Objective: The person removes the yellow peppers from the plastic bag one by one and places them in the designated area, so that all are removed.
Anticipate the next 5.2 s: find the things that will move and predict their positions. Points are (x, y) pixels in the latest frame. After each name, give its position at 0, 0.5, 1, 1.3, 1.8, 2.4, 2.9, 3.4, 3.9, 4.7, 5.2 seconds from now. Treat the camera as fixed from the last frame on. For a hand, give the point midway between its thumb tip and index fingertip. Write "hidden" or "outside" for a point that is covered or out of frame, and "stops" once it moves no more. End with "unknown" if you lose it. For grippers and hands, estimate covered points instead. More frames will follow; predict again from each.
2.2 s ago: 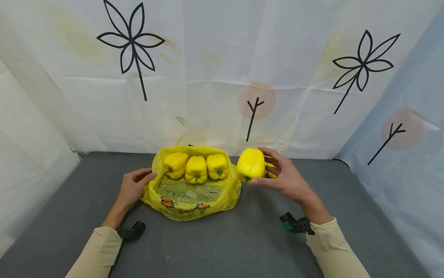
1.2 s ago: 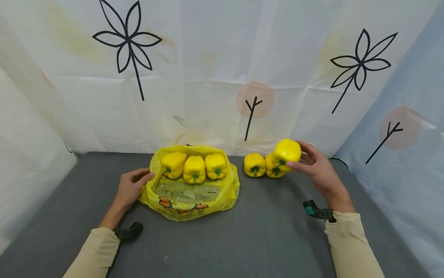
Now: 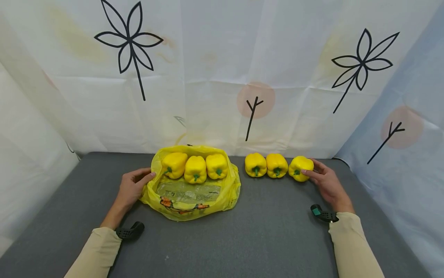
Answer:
right hand: (306, 163) (304, 163) (302, 163) (302, 164) (303, 164) (303, 163) (304, 162) (309, 159) (313, 152) (295, 148) (281, 153)

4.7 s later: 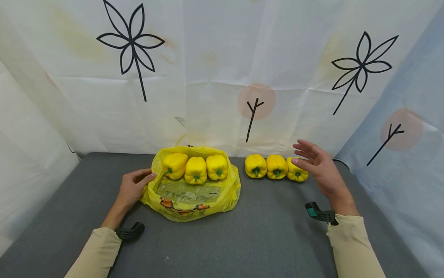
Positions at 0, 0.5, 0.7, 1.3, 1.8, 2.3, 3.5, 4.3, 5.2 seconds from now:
right hand: (295, 150) (281, 154) (276, 156) (270, 158) (254, 156) (226, 150) (218, 160) (216, 163) (215, 169)

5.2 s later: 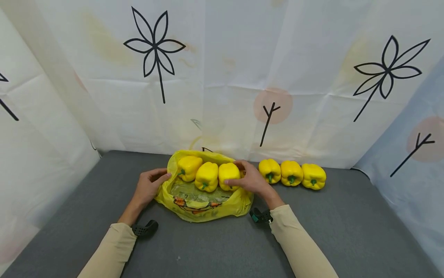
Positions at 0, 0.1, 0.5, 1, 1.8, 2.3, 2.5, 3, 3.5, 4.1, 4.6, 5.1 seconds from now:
yellow bell pepper: (229, 176) (229, 177) (229, 178) (230, 176) (231, 172) (235, 170) (242, 172) (260, 182) (271, 191) (273, 194) stops
right hand: (228, 172) (228, 173) (227, 173) (228, 171) (228, 167) (233, 166) (239, 169) (258, 179) (269, 185) stops

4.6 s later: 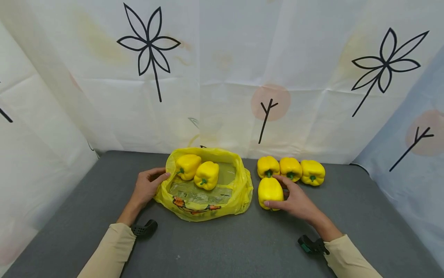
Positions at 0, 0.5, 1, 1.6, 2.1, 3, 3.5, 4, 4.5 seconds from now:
right hand: (269, 188) (269, 186) (269, 185) (268, 185) (269, 185) (272, 182) (275, 181) (271, 176) (252, 163)

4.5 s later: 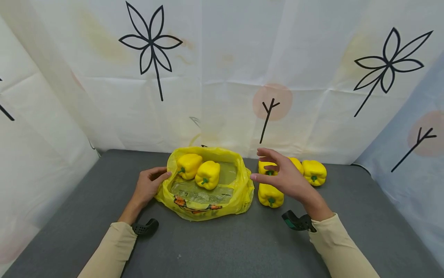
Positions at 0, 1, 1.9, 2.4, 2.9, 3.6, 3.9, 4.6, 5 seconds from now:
yellow bell pepper: (207, 175) (207, 175) (207, 175) (207, 175) (207, 175) (208, 175) (208, 175) (210, 165) (212, 160)
right hand: (254, 163) (224, 140) (214, 147) (211, 156) (209, 164) (207, 168) (207, 168) (209, 158) (211, 154)

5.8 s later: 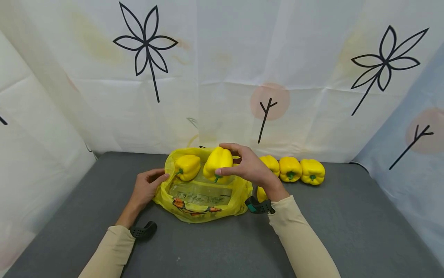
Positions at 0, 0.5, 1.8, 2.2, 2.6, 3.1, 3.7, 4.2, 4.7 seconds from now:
yellow bell pepper: (218, 164) (234, 170) (289, 177) (299, 181) (303, 185) (301, 191) (297, 194) stops
right hand: (217, 158) (232, 164) (288, 171) (300, 174) (303, 178) (299, 185) (295, 190) stops

